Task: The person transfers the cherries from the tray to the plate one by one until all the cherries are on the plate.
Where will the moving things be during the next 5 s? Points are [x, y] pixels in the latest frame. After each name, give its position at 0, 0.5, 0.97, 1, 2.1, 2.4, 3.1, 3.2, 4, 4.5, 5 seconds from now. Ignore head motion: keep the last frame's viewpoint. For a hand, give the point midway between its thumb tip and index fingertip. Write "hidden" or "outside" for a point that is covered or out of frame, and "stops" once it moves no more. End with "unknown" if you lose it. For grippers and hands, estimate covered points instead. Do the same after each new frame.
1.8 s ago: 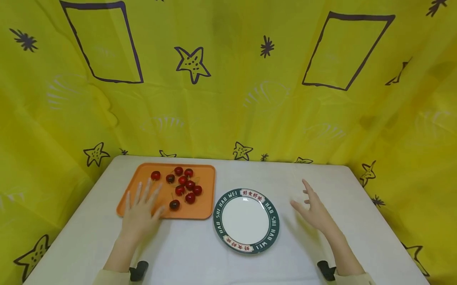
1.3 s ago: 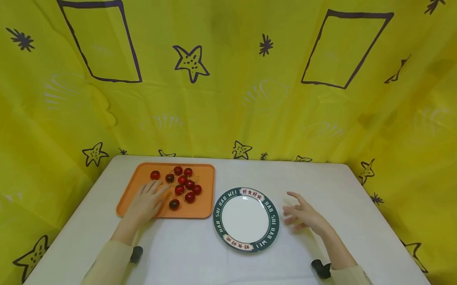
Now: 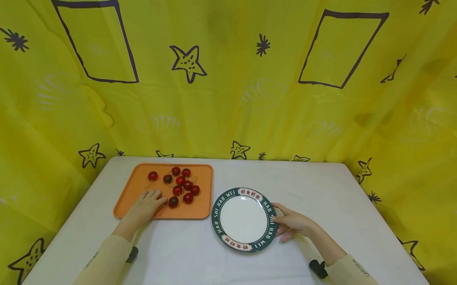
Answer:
dark red cherry: [173, 202] [173, 201] [179, 196] [180, 195] [239, 196] [248, 200] [252, 203] stops
left hand: [166, 204] [166, 203] [170, 199] [171, 198] [232, 198] [240, 201] [245, 204] [246, 204] [244, 201] [226, 193] [193, 180]

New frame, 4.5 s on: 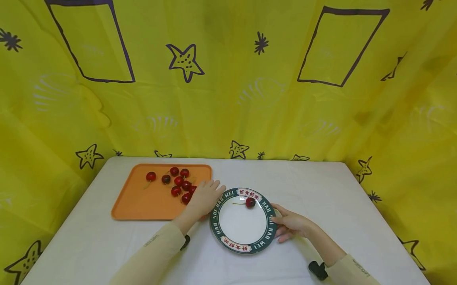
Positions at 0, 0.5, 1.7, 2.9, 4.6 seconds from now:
red cherry: [151, 177] [151, 177] [151, 177] [158, 169] [236, 192]
left hand: [225, 194] [191, 181] [151, 185] [155, 178] [229, 198]

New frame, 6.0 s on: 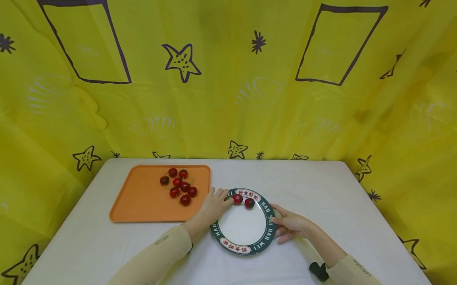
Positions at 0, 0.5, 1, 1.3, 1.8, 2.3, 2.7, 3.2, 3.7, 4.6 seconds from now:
bright red cherry: [177, 182] [177, 182] [177, 182] [177, 182] [177, 182] [177, 182] [177, 182] [177, 182] [178, 181] [215, 176]
left hand: [230, 204] [226, 198] [209, 188] [195, 185] [176, 183] [173, 187] [172, 189] [172, 189] [174, 186] [209, 184]

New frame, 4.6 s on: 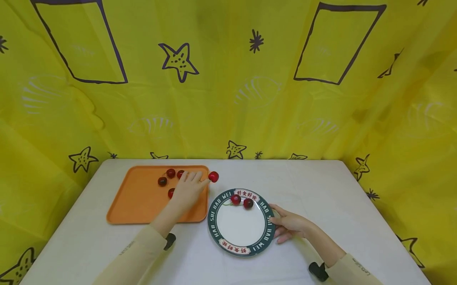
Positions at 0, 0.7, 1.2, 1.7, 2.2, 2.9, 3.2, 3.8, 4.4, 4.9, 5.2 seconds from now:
bright red cherry: [214, 177] [244, 193] [256, 204] [258, 209] stops
left hand: [208, 184] [238, 201] [250, 210] [252, 214] [250, 215] [248, 213] [242, 204] [205, 192] [177, 191] [173, 197] [172, 198]

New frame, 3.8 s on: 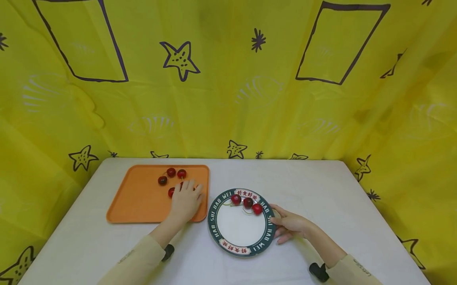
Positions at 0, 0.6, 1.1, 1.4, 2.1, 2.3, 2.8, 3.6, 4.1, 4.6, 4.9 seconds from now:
red cherry: [171, 192] [171, 192] [171, 192] [171, 192] [174, 193] [176, 189] [195, 183] [230, 196] [239, 205] [242, 208] [242, 210]
left hand: [205, 191] [177, 191] [174, 196] [173, 197] [170, 197] [172, 194] [190, 190] [224, 200] [233, 207] [236, 210] [236, 212]

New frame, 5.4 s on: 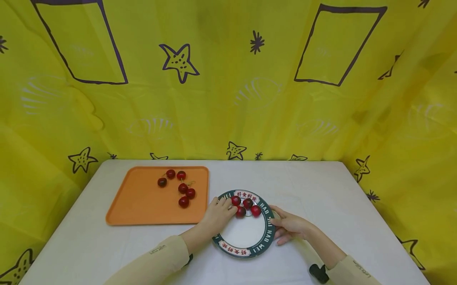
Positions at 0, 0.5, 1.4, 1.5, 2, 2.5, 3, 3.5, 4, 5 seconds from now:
red cherry: [184, 202] [184, 202] [184, 202] [184, 202] [184, 202] [184, 202] [184, 202] [188, 201] [205, 195] [228, 206]
left hand: [234, 213] [233, 210] [188, 193] [186, 194] [179, 200] [175, 203] [177, 202] [184, 199] [201, 199] [226, 208]

